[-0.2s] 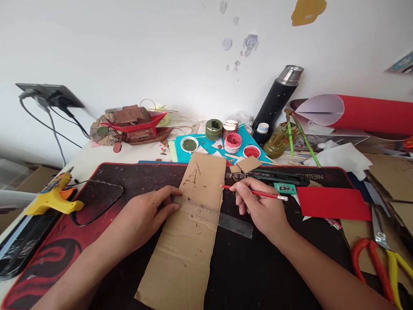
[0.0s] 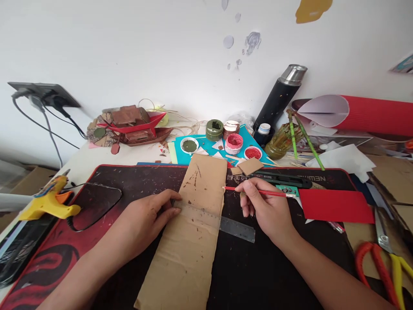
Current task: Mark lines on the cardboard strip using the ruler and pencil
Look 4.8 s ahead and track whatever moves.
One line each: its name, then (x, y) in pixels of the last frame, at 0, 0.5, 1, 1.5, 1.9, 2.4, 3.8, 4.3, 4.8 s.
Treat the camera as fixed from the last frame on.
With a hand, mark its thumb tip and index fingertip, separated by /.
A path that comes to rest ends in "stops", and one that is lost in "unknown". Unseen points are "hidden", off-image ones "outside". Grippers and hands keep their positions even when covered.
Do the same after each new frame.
clear plastic ruler: (214, 220) (213, 228) (211, 235) (210, 240) (210, 240) (214, 207) (215, 191) stops
red pencil: (258, 191) (261, 186) (260, 185) (259, 185) (258, 185) (261, 184) (272, 181) (268, 179) (268, 179)
left hand: (178, 206)/(180, 202) (176, 211)/(179, 207) (174, 215)/(177, 212) (173, 217)/(177, 216) (174, 217)/(177, 216) (181, 191)/(184, 187) (198, 207)/(204, 190) (196, 208)/(205, 192) (192, 212)/(205, 192)
right hand: (243, 180)/(236, 193) (250, 171)/(244, 193) (248, 171)/(243, 193) (247, 171)/(243, 192) (245, 172)/(241, 193) (250, 169)/(243, 190) (261, 166)/(252, 187) (256, 165)/(248, 187) (255, 165)/(248, 186)

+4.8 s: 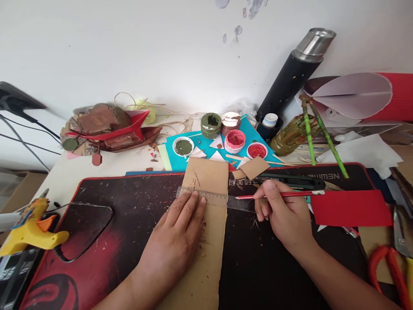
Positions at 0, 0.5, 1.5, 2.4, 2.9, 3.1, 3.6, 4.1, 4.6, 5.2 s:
red pencil: (280, 195) (279, 193) (279, 192) (278, 193) (277, 194) (277, 194) (279, 191) (263, 173) (226, 175) (206, 180)
right hand: (264, 179)/(254, 198) (264, 178)/(255, 197) (265, 177)/(256, 197) (270, 177)/(256, 194) (266, 178)/(255, 195) (265, 178)/(255, 195) (267, 172)/(257, 193) (249, 155)/(238, 178) (208, 164)/(205, 184) (187, 175)/(187, 190)

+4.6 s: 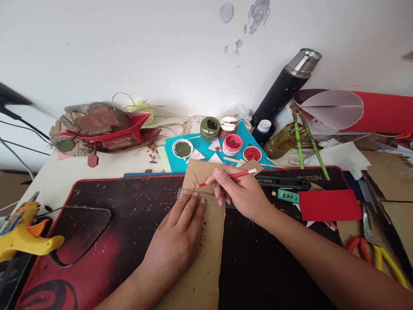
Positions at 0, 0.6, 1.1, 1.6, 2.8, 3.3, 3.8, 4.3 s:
red pencil: (227, 177) (207, 182) (208, 182) (221, 186) (247, 194) (244, 193) (252, 196) (259, 197)
right hand: (211, 167)/(206, 186) (190, 177)/(188, 191) (191, 177)/(189, 191) (205, 179)/(202, 195) (231, 185)/(225, 199) (227, 183)/(222, 198) (238, 185)/(231, 201) (244, 185)/(238, 201)

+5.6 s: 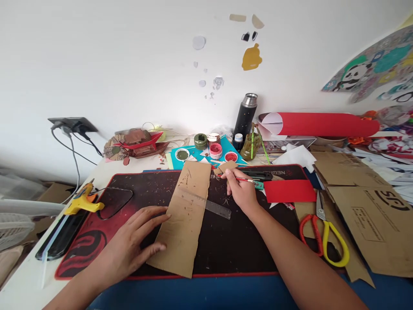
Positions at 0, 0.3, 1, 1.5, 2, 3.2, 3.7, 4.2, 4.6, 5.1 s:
brown cardboard strip: (185, 214) (187, 212) (192, 207) stops
clear plastic ruler: (205, 204) (205, 204) (205, 196) (199, 217) (195, 224) (193, 226) (192, 225) (190, 225) (186, 225) (186, 225)
red pencil: (235, 179) (232, 180) (229, 181) (229, 181) (229, 181) (227, 182) (219, 186) (212, 192) stops
left hand: (164, 242)/(170, 217) (167, 266)/(177, 236) (196, 218)/(201, 201) (190, 230)/(198, 212) (184, 231)/(195, 218) (184, 230)/(191, 220) (184, 229)/(191, 219) (183, 228)/(189, 219) (178, 224)/(185, 221) (178, 223)/(184, 220)
right hand: (226, 168)/(222, 179) (223, 170)/(220, 181) (219, 173)/(217, 183) (219, 172)/(217, 183) (219, 173)/(217, 183) (217, 174)/(215, 185) (212, 177)/(210, 191) (201, 185)/(199, 196) stops

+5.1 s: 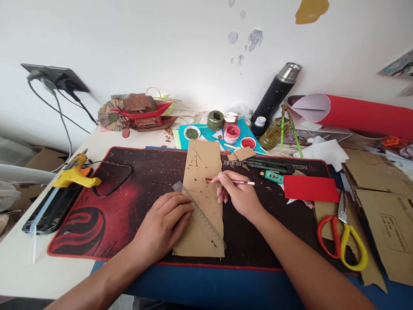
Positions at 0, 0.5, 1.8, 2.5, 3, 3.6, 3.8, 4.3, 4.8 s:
clear plastic ruler: (199, 216) (199, 216) (204, 224) (201, 229) (203, 231) (202, 231) (201, 225) (201, 221) (202, 219)
red pencil: (229, 181) (236, 178) (247, 174) (248, 174) (249, 174) (249, 176) (249, 176) stops
left hand: (187, 211)/(195, 209) (188, 210)/(198, 206) (193, 217)/(203, 206) (193, 216)/(200, 210) (192, 219)/(191, 223) (192, 217)/(199, 213) (190, 212)/(198, 207) (185, 206)/(195, 203) (189, 208)/(200, 201)
right hand: (218, 173)/(212, 184) (225, 168)/(218, 179) (245, 161)/(232, 177) (245, 161)/(233, 174) (245, 160)/(233, 175) (242, 162)/(231, 177) (242, 162)/(231, 176) (238, 163)/(230, 177) (237, 166)/(228, 179)

